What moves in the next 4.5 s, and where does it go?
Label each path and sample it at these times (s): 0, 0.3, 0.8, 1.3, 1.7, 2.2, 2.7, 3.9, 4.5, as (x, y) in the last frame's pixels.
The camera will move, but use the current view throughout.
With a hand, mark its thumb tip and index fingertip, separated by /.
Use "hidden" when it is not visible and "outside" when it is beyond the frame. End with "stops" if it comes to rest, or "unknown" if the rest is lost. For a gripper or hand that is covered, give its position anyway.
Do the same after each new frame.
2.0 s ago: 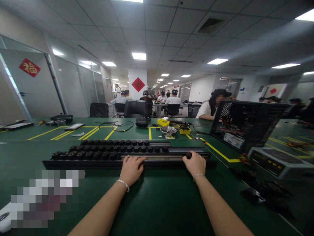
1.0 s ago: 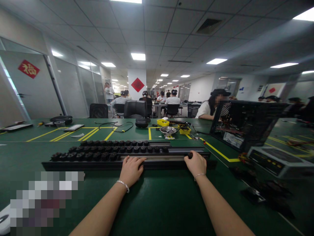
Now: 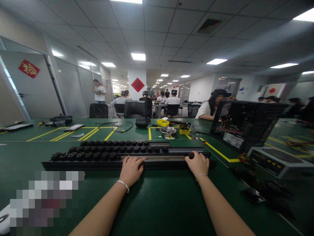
black round knob: (191, 155) (192, 155) (193, 156) (194, 156) (195, 156) (196, 156) (196, 155) (199, 155) (200, 156)
right hand: (188, 157)/(191, 153) (189, 157)/(193, 152) (190, 157)/(194, 153) (191, 157)/(194, 153) (192, 157)/(196, 152) (193, 157)/(196, 153) (193, 156)/(196, 152) (196, 156)/(200, 151) (197, 156)/(201, 152)

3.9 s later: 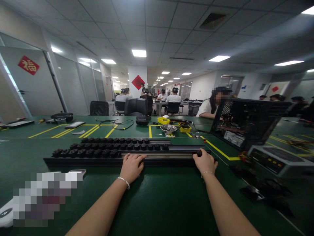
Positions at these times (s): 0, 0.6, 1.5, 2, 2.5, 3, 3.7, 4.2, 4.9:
black round knob: (199, 153) (201, 154) (202, 154) (203, 154) (203, 154) (204, 154) (205, 154) stops

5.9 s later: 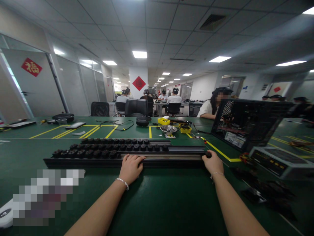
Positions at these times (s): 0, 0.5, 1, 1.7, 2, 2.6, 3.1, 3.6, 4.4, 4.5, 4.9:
black round knob: (209, 155) (210, 155) (210, 155) (210, 155) (211, 154) (212, 155) (214, 156) (214, 156) (215, 156) stops
right hand: (204, 155)/(207, 151) (206, 155)/(208, 151) (206, 155)/(208, 151) (207, 156)/(209, 151) (207, 155)/(210, 151) (207, 155)/(213, 153) (209, 155)/(213, 155) (209, 155)/(214, 155) (211, 156)/(214, 156) stops

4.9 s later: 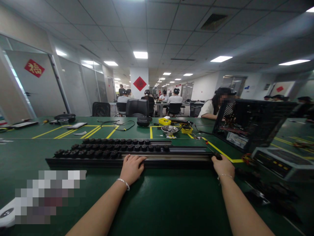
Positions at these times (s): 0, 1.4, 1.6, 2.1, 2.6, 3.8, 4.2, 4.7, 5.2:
black round knob: (219, 157) (220, 157) (220, 157) (223, 158) (229, 162) hidden hidden hidden hidden
left hand: (143, 163)/(146, 159) (143, 163)/(146, 159) (143, 164)/(146, 159) (143, 164)/(147, 159) (143, 164)/(147, 159) (132, 155)/(127, 149) (130, 155)/(125, 149) stops
right hand: (214, 156)/(216, 157) (215, 156)/(218, 157) (216, 156)/(220, 157) (218, 156)/(223, 157) (223, 160)/(228, 164) (203, 157)/(203, 151) (197, 157)/(195, 153) stops

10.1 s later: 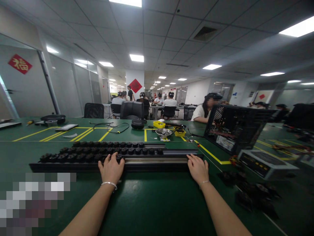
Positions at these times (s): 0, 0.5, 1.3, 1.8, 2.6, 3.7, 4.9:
black round knob: (119, 157) (119, 157) (120, 157) (121, 157) (122, 157) (125, 157) (127, 157)
left hand: (122, 159)/(117, 153) (121, 160)/(116, 154) (123, 160)/(118, 154) (123, 160)/(119, 154) (124, 161)/(121, 155) (125, 161)/(122, 155) (127, 161)/(125, 155)

